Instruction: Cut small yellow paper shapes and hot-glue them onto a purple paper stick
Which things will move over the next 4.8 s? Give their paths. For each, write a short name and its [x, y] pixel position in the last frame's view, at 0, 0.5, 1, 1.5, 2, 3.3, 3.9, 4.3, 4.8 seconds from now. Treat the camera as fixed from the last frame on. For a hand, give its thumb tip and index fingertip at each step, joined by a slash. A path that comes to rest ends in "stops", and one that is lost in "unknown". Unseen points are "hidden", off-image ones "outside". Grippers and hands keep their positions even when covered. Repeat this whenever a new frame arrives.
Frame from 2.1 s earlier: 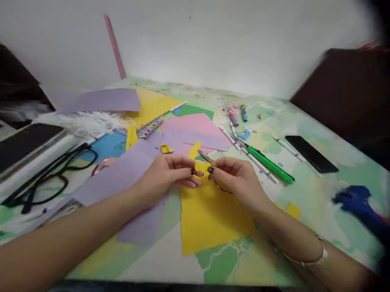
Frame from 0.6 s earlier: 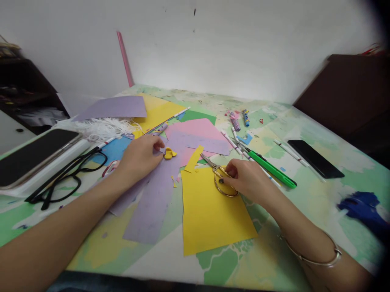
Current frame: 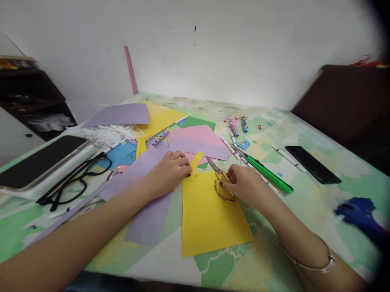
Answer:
gold-handled scissors: [220, 175] [221, 176] [221, 184] stops
yellow paper strip: [196, 161] [197, 160] [206, 152] [208, 162] [203, 159] [205, 165] [207, 166] [206, 163] [204, 172]
left hand: [192, 172]/[192, 173] [197, 159]/[198, 150] [210, 150]/[208, 153] [212, 160]/[209, 159] [203, 161]/[198, 157] [206, 170]/[204, 159] [208, 173]/[204, 154] [207, 169]/[203, 147] [211, 176]/[207, 151]
right hand: [226, 181]/[229, 180] [225, 179]/[228, 179] [222, 174]/[221, 173] [216, 176]/[218, 173] [210, 179]/[211, 176] [210, 177]/[216, 175] [208, 178]/[214, 169] [211, 177]/[219, 168] [217, 186]/[212, 172]

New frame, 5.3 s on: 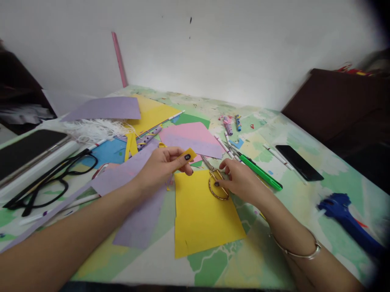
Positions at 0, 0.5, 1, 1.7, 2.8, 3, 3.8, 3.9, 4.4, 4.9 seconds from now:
gold-handled scissors: [215, 175] [214, 173] [218, 182] [216, 182] [222, 163] [216, 175] [213, 180] stops
yellow paper strip: [190, 155] [186, 152] [181, 149] [187, 154] [194, 166] [189, 164] [207, 169] [207, 169] [205, 174] [205, 175]
left hand: [194, 155]/[193, 164] [189, 151]/[184, 161] [184, 144]/[180, 154] [190, 149]/[189, 161] [199, 165]/[192, 175] [197, 165]/[191, 170] [199, 166]/[196, 172] [205, 171]/[203, 176] [205, 173]/[203, 177] [205, 178]/[202, 178]
right hand: [219, 181]/[221, 173] [218, 181]/[217, 168] [225, 162]/[213, 195] [222, 163]/[212, 197] [214, 170]/[220, 174] [220, 180]/[217, 177] [220, 172]/[211, 172] [218, 174]/[209, 176] [206, 178]/[208, 176] [204, 181]/[213, 176]

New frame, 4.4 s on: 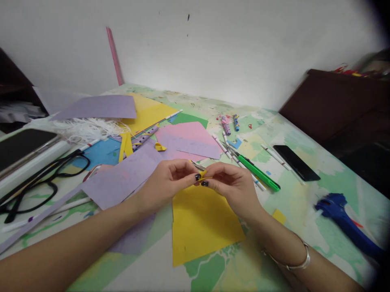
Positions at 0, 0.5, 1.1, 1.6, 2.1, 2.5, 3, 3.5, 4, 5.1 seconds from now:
left hand: [203, 174]/[201, 179] [202, 180]/[200, 180] [203, 186]/[204, 178] [200, 179]/[200, 177] [202, 180]/[202, 178] [202, 180]/[202, 177] [203, 182]/[202, 177] [201, 184]/[202, 178] [202, 184]/[199, 176] [195, 190]/[201, 174]

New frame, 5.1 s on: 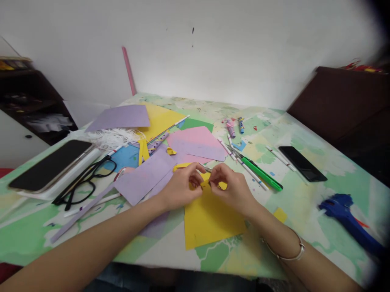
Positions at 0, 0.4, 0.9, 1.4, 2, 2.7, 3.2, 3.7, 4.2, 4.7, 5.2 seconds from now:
gold-handled scissors: [213, 175] [217, 174] [221, 177] [219, 180] [214, 187] [213, 185] [213, 184] stops
yellow paper strip: [205, 182] [197, 165] [193, 160] [195, 162] [198, 165] [198, 167] [198, 167] [198, 168] [198, 170] stops
left hand: [202, 189]/[208, 175] [203, 177]/[200, 174] [196, 161]/[193, 160] [199, 165]/[198, 165] [203, 168]/[204, 171] [203, 169]/[203, 172] [205, 170]/[204, 174] [202, 170]/[203, 172] [200, 172]/[201, 173] [198, 174]/[198, 176] [197, 175]/[198, 176]
right hand: [213, 185]/[213, 180] [221, 181]/[223, 180] [226, 181]/[230, 180] [206, 182]/[216, 183] [198, 188]/[215, 192] [198, 189]/[216, 192] [199, 185]/[217, 192] [199, 186]/[219, 192] [199, 189]/[219, 191] stops

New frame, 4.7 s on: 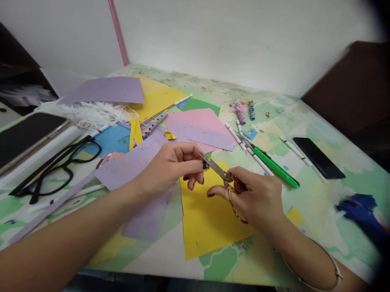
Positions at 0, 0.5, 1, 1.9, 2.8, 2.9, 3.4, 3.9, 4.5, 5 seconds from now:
gold-handled scissors: [227, 179] [228, 179] [227, 180] [232, 177] [235, 175] [234, 176] [237, 175] [235, 173] [227, 178] [227, 178]
yellow paper strip: [205, 163] [203, 164] [200, 166] [212, 177] [214, 171] [214, 172] [217, 173] [217, 170] [214, 164] [215, 165]
left hand: [206, 166]/[206, 169] [204, 167]/[205, 169] [202, 170]/[203, 171] [209, 186]/[212, 184] [213, 172]/[216, 157] [214, 173]/[218, 155] [216, 176]/[218, 173] [217, 170]/[216, 174] [217, 165]/[218, 166] [218, 166]/[219, 167]
right hand: [208, 189]/[230, 188] [210, 186]/[231, 185] [210, 187]/[233, 188] [217, 180]/[215, 178] [220, 175]/[218, 174] [218, 177]/[216, 175] [219, 177]/[220, 179] [220, 176]/[226, 181] [220, 180]/[228, 185] [221, 180]/[227, 184]

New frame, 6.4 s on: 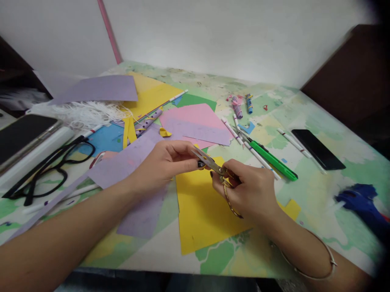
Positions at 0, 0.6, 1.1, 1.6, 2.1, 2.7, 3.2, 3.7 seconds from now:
gold-handled scissors: [222, 174] [222, 174] [222, 175] [222, 175] [223, 175] [224, 171] [223, 171] [235, 167]
yellow paper strip: [202, 162] [200, 166] [199, 169] [198, 170] [204, 180] [208, 177] [207, 175] [215, 168]
left hand: [204, 163]/[210, 161] [198, 167]/[208, 162] [196, 169]/[204, 167] [197, 170]/[203, 171] [208, 187]/[205, 189] [211, 183]/[209, 173] [208, 180]/[208, 175] [217, 171]/[215, 170]
right hand: [218, 173]/[227, 183] [220, 176]/[229, 182] [222, 176]/[228, 181] [223, 175]/[232, 183] [208, 183]/[208, 183] [212, 178]/[212, 177] [208, 178]/[212, 176] [218, 167]/[222, 170]

